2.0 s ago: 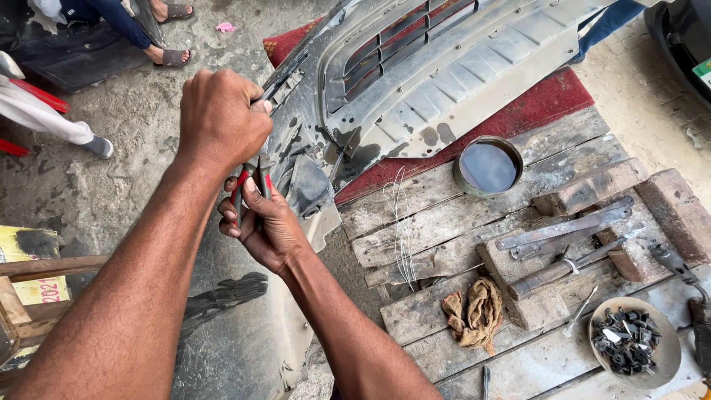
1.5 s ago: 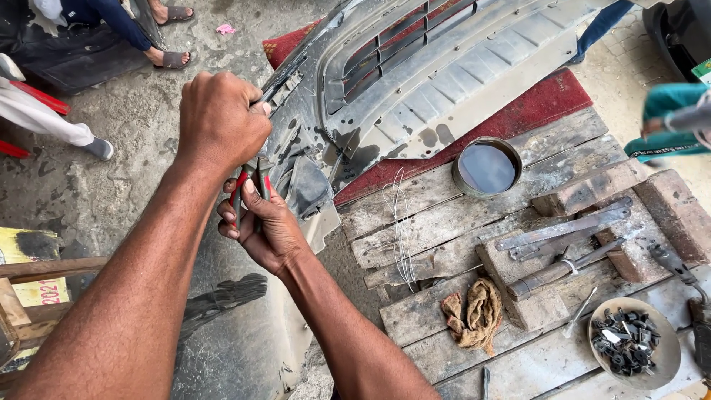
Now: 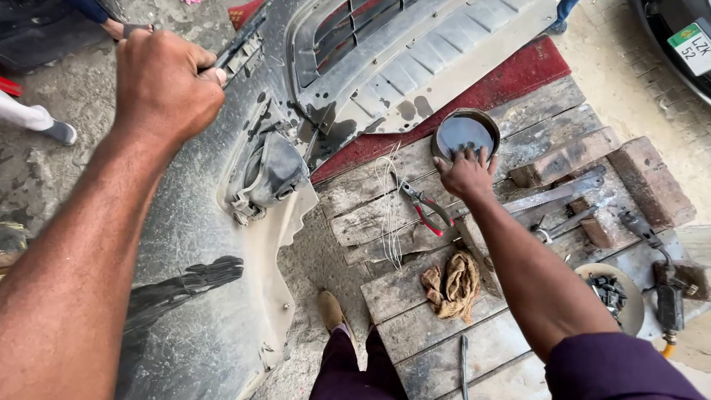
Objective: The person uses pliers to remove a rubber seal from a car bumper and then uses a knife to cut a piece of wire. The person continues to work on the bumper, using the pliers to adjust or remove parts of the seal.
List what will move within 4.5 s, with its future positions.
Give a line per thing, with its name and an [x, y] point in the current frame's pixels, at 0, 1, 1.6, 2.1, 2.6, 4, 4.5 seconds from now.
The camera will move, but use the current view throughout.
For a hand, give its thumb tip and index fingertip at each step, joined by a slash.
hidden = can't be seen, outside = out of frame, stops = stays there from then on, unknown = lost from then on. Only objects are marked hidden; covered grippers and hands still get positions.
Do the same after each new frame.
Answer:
red-handled pliers: [420, 203] [420, 203] [420, 203] [420, 203] [420, 203] [418, 200] [323, 163]
grey plastic car bumper: [302, 111] [295, 108] [286, 104] [286, 105] [286, 105] [294, 109] [294, 109]
left hand: [225, 72]/[223, 65] [191, 72]/[202, 93] [197, 82]/[201, 97] [198, 86]/[197, 100] [203, 82]/[201, 99] [210, 82]/[198, 101] [207, 86]/[194, 103]
right hand: [435, 156]/[455, 150] [388, 119]/[383, 117] [264, 42]/[226, 79] [265, 30]/[218, 80] [268, 36]/[235, 70] [409, 213]/[428, 205] [320, 156]/[314, 163]

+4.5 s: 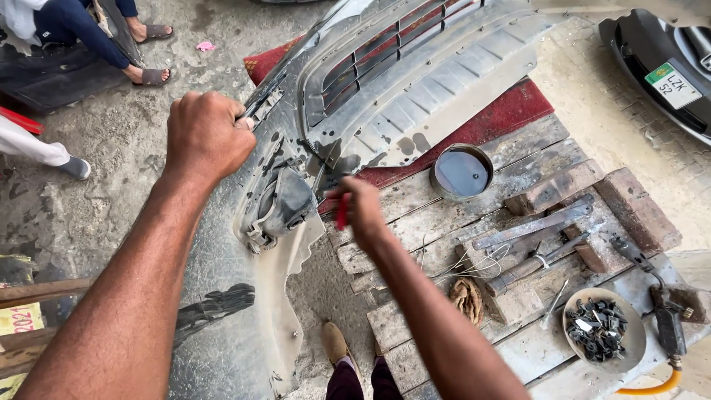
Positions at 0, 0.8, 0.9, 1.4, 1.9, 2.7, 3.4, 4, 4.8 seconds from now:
red-handled pliers: [339, 191] [224, 199] [219, 198] [224, 190] [218, 194] [218, 195] [221, 196] [226, 189] [223, 189]
right hand: [334, 185]/[328, 192] [214, 197]/[225, 181] [217, 197]/[225, 179] [200, 188]/[212, 175] [204, 189]/[216, 175] [201, 189]/[216, 173] [211, 193]/[226, 179] [197, 189]/[210, 173] [194, 194]/[206, 172]

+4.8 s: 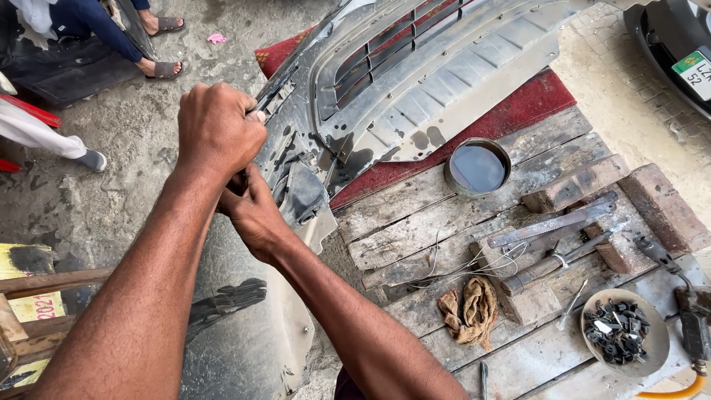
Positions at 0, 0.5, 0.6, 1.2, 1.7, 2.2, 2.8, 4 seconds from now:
red-handled pliers: [235, 184] [238, 183] [239, 184] [403, 213] [403, 224] stops
left hand: [254, 119]/[241, 136] [254, 117]/[239, 134] [255, 119]/[239, 135] [234, 117]/[244, 134] [235, 118]/[247, 134] [242, 116]/[241, 136] [242, 118]/[245, 134] [255, 119]/[243, 133]
right hand: [206, 189]/[218, 166] [205, 187]/[218, 166] [205, 187]/[218, 168] [397, 228]/[405, 218] [452, 175]/[480, 166] [464, 165]/[474, 174] [310, 87]/[274, 115] [294, 68]/[251, 115]

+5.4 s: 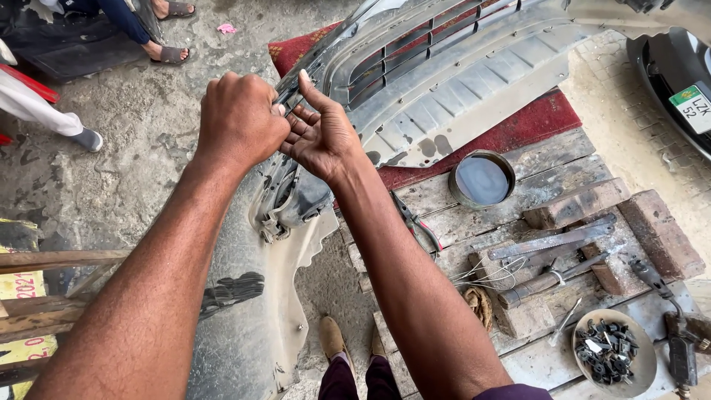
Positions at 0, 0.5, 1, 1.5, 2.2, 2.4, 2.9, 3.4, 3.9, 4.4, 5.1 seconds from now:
left hand: [274, 111]/[265, 121] [276, 109]/[266, 119] [274, 111]/[268, 119] [274, 112]/[268, 119] [275, 111]/[271, 116] [277, 110]/[269, 118] [259, 111]/[266, 125] [259, 112]/[262, 122] [259, 111]/[260, 123] [259, 116]/[259, 113] [277, 110]/[266, 118]
right hand: [300, 75]/[285, 99] [294, 72]/[280, 107] [295, 73]/[286, 103] [293, 83]/[290, 104] [299, 76]/[299, 98] [294, 69]/[294, 96] [400, 136]/[407, 150] [453, 191]/[472, 198] [344, 94]/[323, 115] [317, 60]/[270, 107] [310, 56]/[286, 104]

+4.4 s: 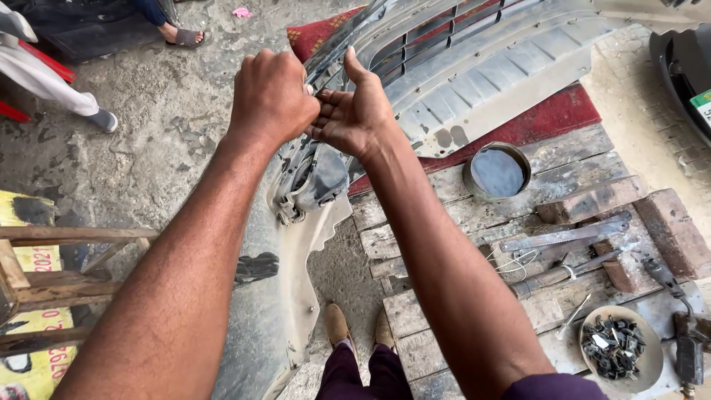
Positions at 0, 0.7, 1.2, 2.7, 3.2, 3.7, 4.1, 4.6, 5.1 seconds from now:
left hand: [287, 101]/[287, 98] [304, 96]/[293, 103] [299, 99]/[292, 105] [296, 100]/[293, 103] [302, 98]/[295, 100] [306, 99]/[298, 96] [292, 101]/[294, 100] stops
right hand: [349, 46]/[298, 92] [342, 43]/[311, 90] [347, 40]/[324, 89] [356, 50]/[299, 90] [348, 52]/[308, 94] [350, 51]/[303, 93] [353, 49]/[317, 94] [361, 44]/[330, 85] [354, 49]/[328, 91]

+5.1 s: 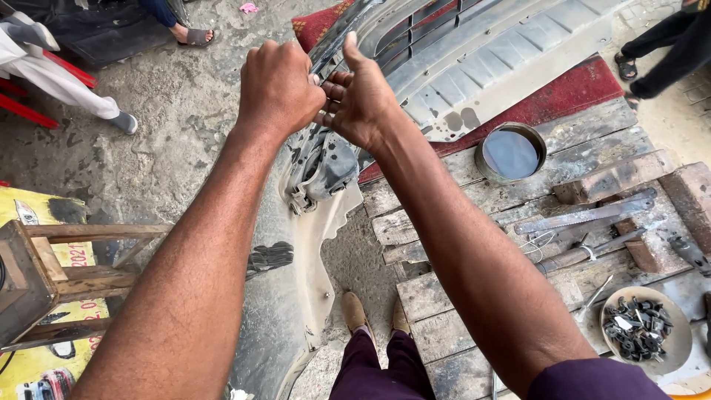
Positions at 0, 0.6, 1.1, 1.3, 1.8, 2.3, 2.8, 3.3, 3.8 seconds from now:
left hand: [296, 89]/[296, 87] [311, 82]/[300, 87] [310, 81]/[298, 91] [312, 82]/[300, 88] [311, 83]/[300, 84] [312, 84]/[300, 85] [309, 83]/[300, 89] [305, 85]/[299, 88] [313, 84]/[303, 94]
right hand: [351, 30]/[330, 77] [359, 29]/[332, 71] [355, 31]/[327, 71] [355, 29]/[329, 72] [356, 29]/[330, 71] [357, 30]/[337, 71] [360, 31]/[332, 70] [369, 34]/[335, 69] [361, 31]/[328, 77]

